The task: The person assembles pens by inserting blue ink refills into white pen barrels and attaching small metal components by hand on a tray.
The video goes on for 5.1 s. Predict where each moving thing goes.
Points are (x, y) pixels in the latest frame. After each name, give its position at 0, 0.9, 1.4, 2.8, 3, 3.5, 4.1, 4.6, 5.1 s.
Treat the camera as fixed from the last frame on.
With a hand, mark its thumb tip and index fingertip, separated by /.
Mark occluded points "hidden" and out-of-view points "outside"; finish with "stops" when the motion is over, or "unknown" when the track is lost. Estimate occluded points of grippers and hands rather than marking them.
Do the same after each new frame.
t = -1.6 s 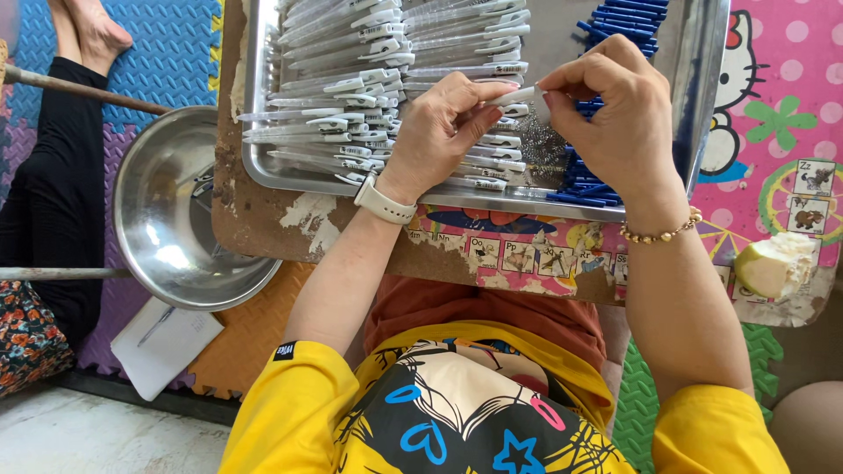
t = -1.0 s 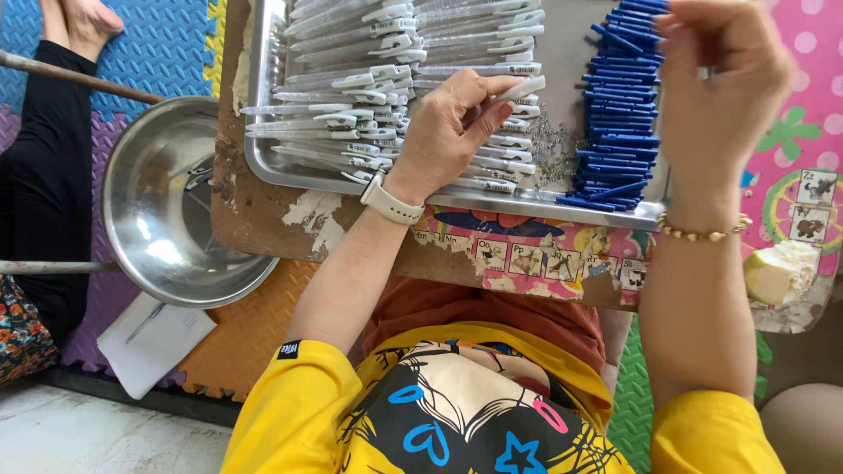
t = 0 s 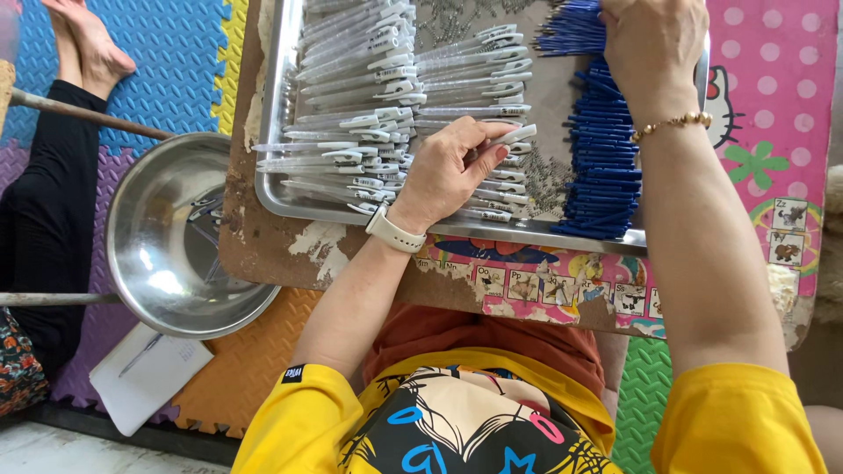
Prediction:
white pen barrel: (501, 141) (502, 142) (501, 139) (509, 148) (507, 149) (506, 144) (510, 146) (538, 131) (536, 133)
thin blue ink refill: hidden (576, 121) (481, 147) hidden hidden hidden hidden hidden hidden

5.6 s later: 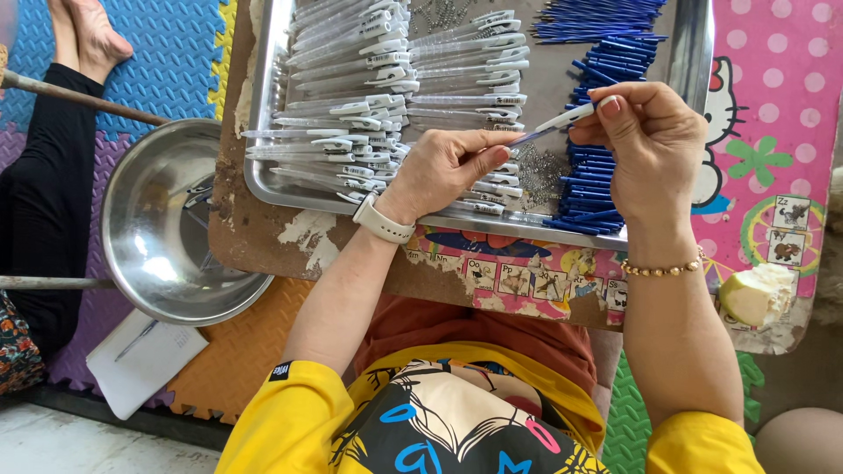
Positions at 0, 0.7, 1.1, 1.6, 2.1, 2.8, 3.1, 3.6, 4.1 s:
white pen barrel: (537, 132) (536, 136) (531, 153) (404, 173) (195, 226) hidden hidden hidden hidden
white pen barrel: hidden hidden hidden hidden hidden (511, 181) (505, 122) (509, 134) (513, 139)
left hand: (506, 157)/(521, 140) (505, 162)/(519, 146) (507, 159)/(529, 160) (401, 175)/(409, 162) (190, 256)/(176, 239) (502, 190)/(514, 160) (496, 138)/(509, 113) (497, 144)/(511, 123) (500, 151)/(518, 132)
right hand: (607, 97)/(597, 96) (601, 104)/(591, 102) (596, 108)/(586, 109) (580, 150)/(580, 143) (581, 200)/(580, 193) (542, 184)/(546, 170) (559, 170)/(566, 159) (545, 188)/(546, 188) (573, 126)/(575, 121)

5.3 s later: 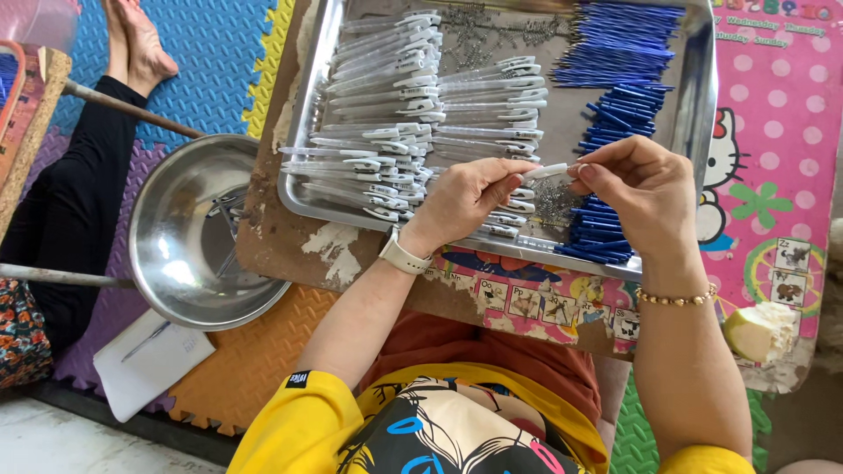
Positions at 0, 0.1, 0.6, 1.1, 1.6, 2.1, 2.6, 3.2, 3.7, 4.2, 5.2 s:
white pen barrel: (531, 175) (532, 173) (532, 171) (529, 164) (526, 169) (517, 156) (530, 173) (529, 165) (527, 172) (532, 182) (527, 178)
thin blue ink refill: hidden hidden hidden hidden hidden (596, 151) (576, 163) (519, 169) hidden hidden hidden
short blue pen plunger: hidden hidden hidden hidden hidden hidden hidden (605, 207) (596, 178) (575, 182) (574, 168)
left hand: (519, 183)/(538, 167) (519, 183)/(538, 167) (517, 179)/(534, 160) (518, 178)/(533, 160) (514, 178)/(530, 161) (508, 169)/(525, 148) (518, 181)/(535, 164) (514, 181)/(532, 161) (512, 184)/(529, 167) (521, 184)/(539, 174) (518, 181)/(533, 169)
right hand: (580, 165)/(584, 163) (578, 166)/(583, 163) (680, 124)/(673, 105) (616, 66)/(615, 61) (619, 53)/(618, 58) (604, 153)/(589, 142) (596, 150)/(583, 152) (590, 209)/(590, 196) (599, 179)/(596, 178) (585, 176)/(569, 172) (589, 165)/(591, 159)

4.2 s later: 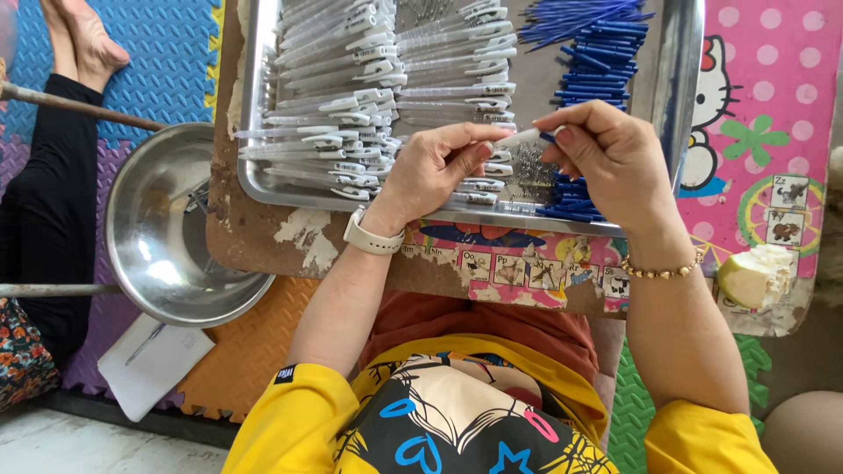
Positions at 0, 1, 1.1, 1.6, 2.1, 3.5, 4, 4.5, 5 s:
white pen barrel: (503, 142) (498, 137) (499, 136) (517, 123) (530, 127) hidden hidden hidden hidden
left hand: (491, 146)/(510, 133) (489, 142)/(504, 127) (489, 142)/(504, 127) (488, 142)/(506, 119) (493, 154)/(508, 132) (221, 273)/(208, 260) (160, 217)/(154, 198) (484, 157)/(476, 149) (480, 152)/(474, 144)
right hand: (561, 130)/(544, 127) (564, 116)/(566, 110) (561, 119)/(563, 113) (588, 100)/(580, 96) (595, 99)/(590, 102) (573, 118)/(579, 117) (546, 142)/(556, 148) (587, 116)/(590, 117) (637, 77)/(642, 68)

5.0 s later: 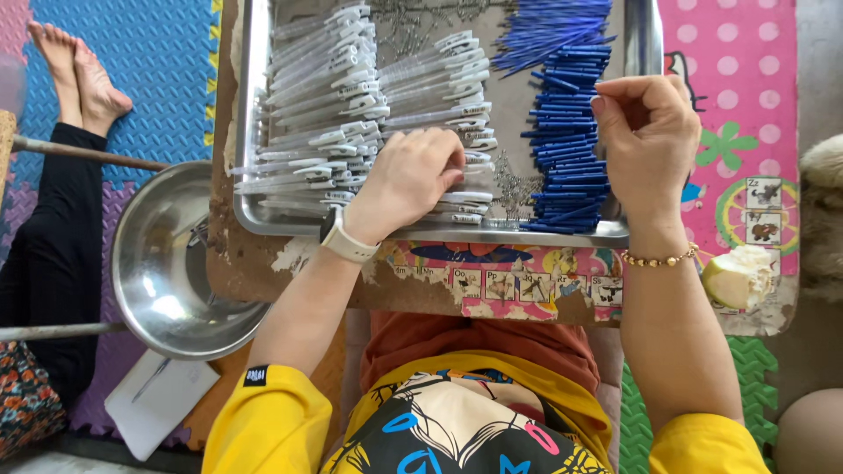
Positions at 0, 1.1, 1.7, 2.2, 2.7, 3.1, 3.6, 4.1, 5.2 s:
white pen barrel: hidden (459, 118) (475, 134) (475, 133) (473, 132) (469, 130) (477, 136) stops
thin blue ink refill: hidden (537, 63) (524, 94) (520, 100) (578, 85) (546, 111) (549, 110) (454, 148) hidden
left hand: (461, 173)/(454, 167) (461, 135)/(465, 107) (473, 149)/(484, 126) (473, 150)/(483, 126) (475, 152)/(483, 127) (470, 150)/(480, 133) (477, 151)/(484, 128) (475, 153)/(483, 129) (478, 155)/(488, 134)
right hand: (600, 96)/(603, 88) (540, 56)/(546, 58) (519, 102)/(534, 94) (511, 108)/(529, 100) (566, 89)/(574, 83) (553, 102)/(544, 99) (552, 95)/(543, 104) (568, 101)/(569, 92) (533, 130)/(521, 124)

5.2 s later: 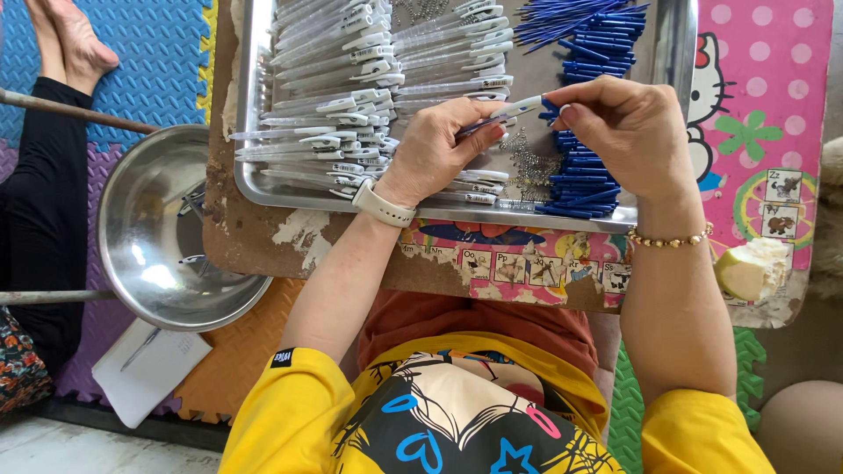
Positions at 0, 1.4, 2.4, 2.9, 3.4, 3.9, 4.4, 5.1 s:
white pen barrel: (503, 115) (498, 115) (505, 117) (506, 121) (508, 121) (506, 125) (508, 120) (272, 83)
left hand: (504, 130)/(513, 107) (500, 130)/(510, 107) (495, 131)/(515, 106) (496, 137)/(520, 118) (497, 137)/(520, 117) (496, 140)/(518, 122) (498, 137)/(518, 116) (270, 93)/(280, 68)
right hand: (562, 105)/(551, 99) (552, 87)/(555, 82) (550, 96)/(553, 92) (548, 105)/(546, 94) (555, 102)/(552, 90) (545, 111)/(544, 97) (548, 98)/(545, 89) (617, 58)/(601, 58)

